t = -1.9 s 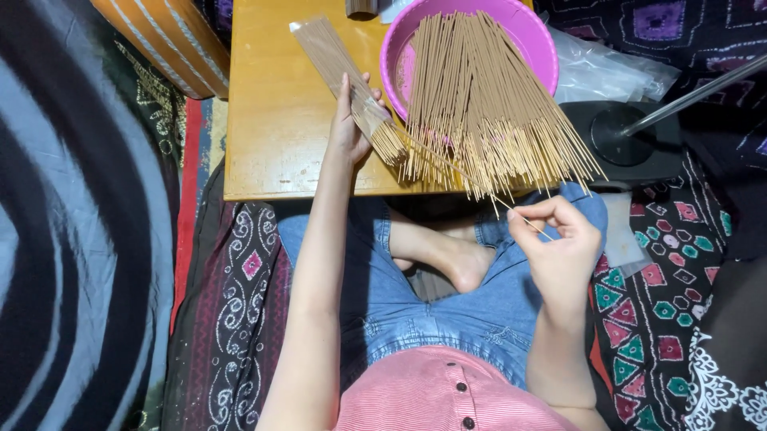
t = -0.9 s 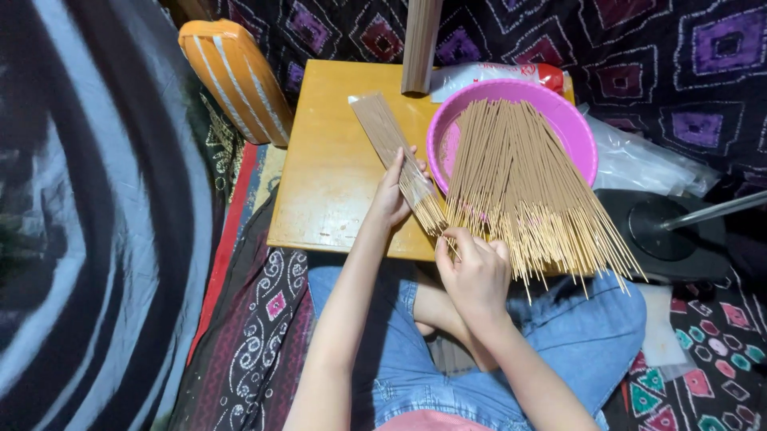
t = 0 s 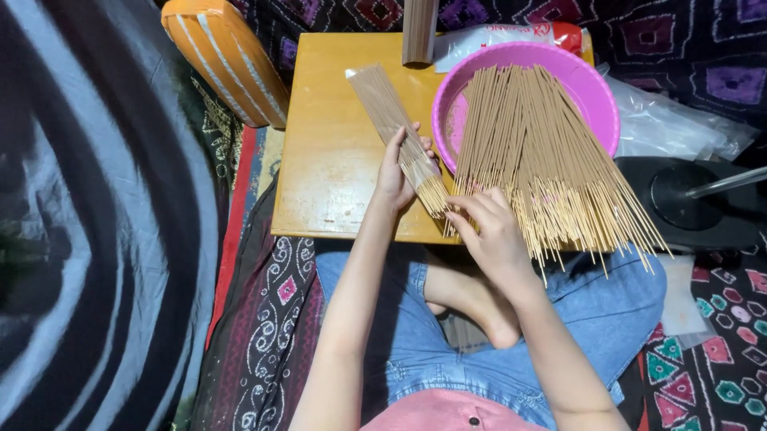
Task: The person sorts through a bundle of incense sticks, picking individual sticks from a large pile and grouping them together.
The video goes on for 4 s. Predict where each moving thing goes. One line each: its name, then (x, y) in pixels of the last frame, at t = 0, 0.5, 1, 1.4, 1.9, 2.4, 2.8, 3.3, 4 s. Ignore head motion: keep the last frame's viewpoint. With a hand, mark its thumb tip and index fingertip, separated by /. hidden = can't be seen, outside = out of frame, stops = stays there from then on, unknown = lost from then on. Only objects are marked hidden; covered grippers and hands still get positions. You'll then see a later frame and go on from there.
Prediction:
clear plastic packet of incense sticks: (401, 140) (399, 137) (397, 137) (393, 131) stops
incense stick: hidden hidden hidden (609, 173) (616, 219) (529, 256) (461, 229) (405, 182) hidden
left hand: (400, 128)/(417, 125) (402, 129)/(414, 125) (392, 125)/(410, 122) (360, 124)/(409, 115) (380, 130)/(402, 115) (379, 127)/(402, 115) (362, 126)/(406, 114) (369, 127)/(407, 117) (374, 127)/(407, 118)
right hand: (452, 214)/(445, 201) (556, 214)/(569, 203) (597, 239)/(602, 238) (661, 244)/(675, 240) (738, 335)/outside (638, 333)/(666, 337) (522, 301)/(536, 309) (431, 233)/(429, 229) (437, 231)/(427, 221)

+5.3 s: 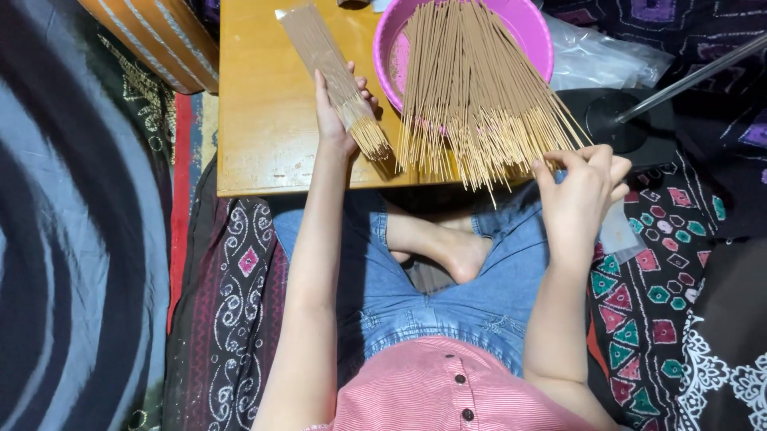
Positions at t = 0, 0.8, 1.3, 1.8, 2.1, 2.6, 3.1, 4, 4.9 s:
incense stick: hidden (558, 141) (478, 216) (408, 201) (379, 169) hidden hidden hidden hidden
left hand: (317, 72)/(351, 60) (300, 75)/(350, 59) (306, 76)/(347, 61) (307, 77)/(348, 62) (307, 77)/(348, 63) (319, 75)/(348, 67) (322, 73)/(351, 66) (327, 67)/(353, 60) (330, 70)/(349, 61)
right hand: (534, 164)/(546, 161) (590, 177)/(603, 185) (535, 265)/(560, 266) (435, 255)/(440, 258) (406, 217)/(397, 217) (374, 162)/(367, 152) (390, 190)/(384, 169) (489, 153)/(506, 144) (520, 159)/(524, 159)

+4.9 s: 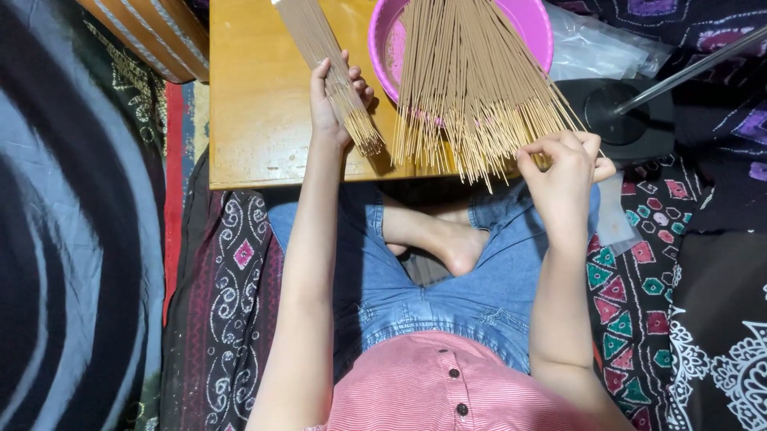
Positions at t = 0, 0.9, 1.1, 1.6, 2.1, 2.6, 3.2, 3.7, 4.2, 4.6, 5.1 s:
clear plastic packet of incense sticks: (331, 72) (333, 69) (337, 77) (352, 78) (351, 74) (339, 68) (334, 66) (335, 72) (339, 75) (338, 76) (331, 65)
incense stick: hidden (567, 90) (587, 131) (498, 174) (503, 158) (447, 167) (391, 173) (358, 118) hidden hidden hidden
left hand: (324, 61)/(344, 52) (330, 62)/(346, 52) (332, 68)/(348, 60) (332, 58)/(368, 63) (328, 52)/(364, 56) (317, 53)/(351, 44) (304, 60)/(351, 44) (309, 63)/(348, 51) (316, 61)/(350, 58) (318, 61)/(349, 59) (306, 56)/(346, 48)
right hand: (518, 155)/(522, 155) (656, 150)/(676, 158) (715, 194)/(739, 193) (635, 223)/(653, 209) (649, 229)/(644, 204) (530, 237)/(536, 237) (437, 246)/(443, 252) (400, 199)/(401, 192) (380, 142)/(383, 136) (397, 147)/(404, 133) (521, 135)/(532, 133)

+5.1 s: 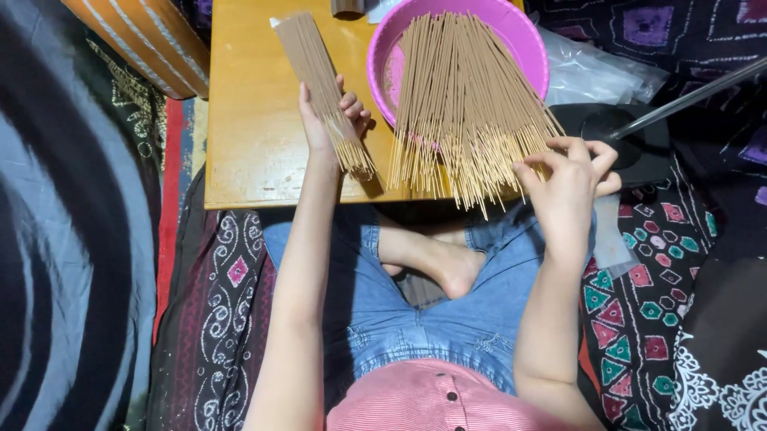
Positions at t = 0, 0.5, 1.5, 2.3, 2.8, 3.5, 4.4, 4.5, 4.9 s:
incense stick: hidden hidden (501, 164) (436, 226) (429, 228) (389, 197) (375, 183) (373, 180) (342, 128)
left hand: (299, 84)/(339, 78) (296, 88)/(338, 76) (300, 90)/(340, 79) (306, 88)/(342, 75) (307, 86)/(343, 75) (313, 89)/(347, 78) (336, 92)/(349, 79) (336, 93)/(348, 79) (313, 89)/(347, 77)
right hand: (514, 169)/(525, 166) (525, 163)/(531, 171) (532, 221)/(529, 212) (481, 282)/(470, 276) (474, 282)/(464, 277) (410, 229)/(403, 229) (427, 278)/(411, 237) (418, 265)/(405, 235) (392, 204)/(386, 189)

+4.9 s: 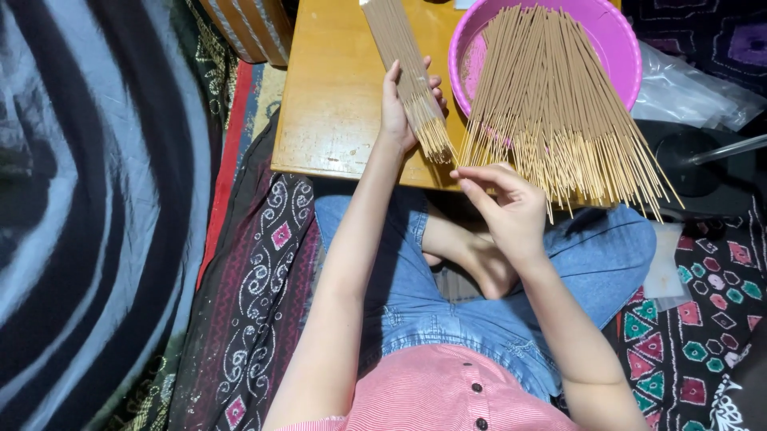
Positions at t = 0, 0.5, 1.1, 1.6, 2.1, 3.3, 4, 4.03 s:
incense stick: hidden hidden hidden hidden (611, 119) (505, 207) (449, 177) (449, 173)
right hand: (462, 187)/(460, 171) (449, 139)/(458, 129) (591, 174)/(604, 173) (597, 181)/(602, 185) (647, 191)/(651, 186) (555, 283)/(557, 278) (464, 236)/(468, 234) (464, 231)/(466, 228)

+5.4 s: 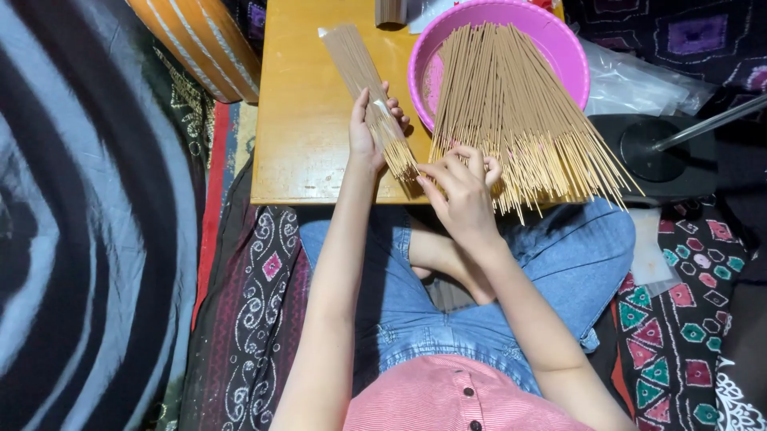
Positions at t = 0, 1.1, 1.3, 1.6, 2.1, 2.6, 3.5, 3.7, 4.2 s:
incense stick: hidden hidden hidden hidden hidden hidden (581, 133) (596, 159) (525, 231)
right hand: (418, 175)/(417, 168) (396, 160)/(399, 159) (413, 158)/(419, 157) (476, 166)/(482, 160) (543, 176)/(552, 182) (540, 176)/(548, 180) (613, 191)/(627, 186) (655, 209)/(682, 220) (602, 279)/(632, 284)

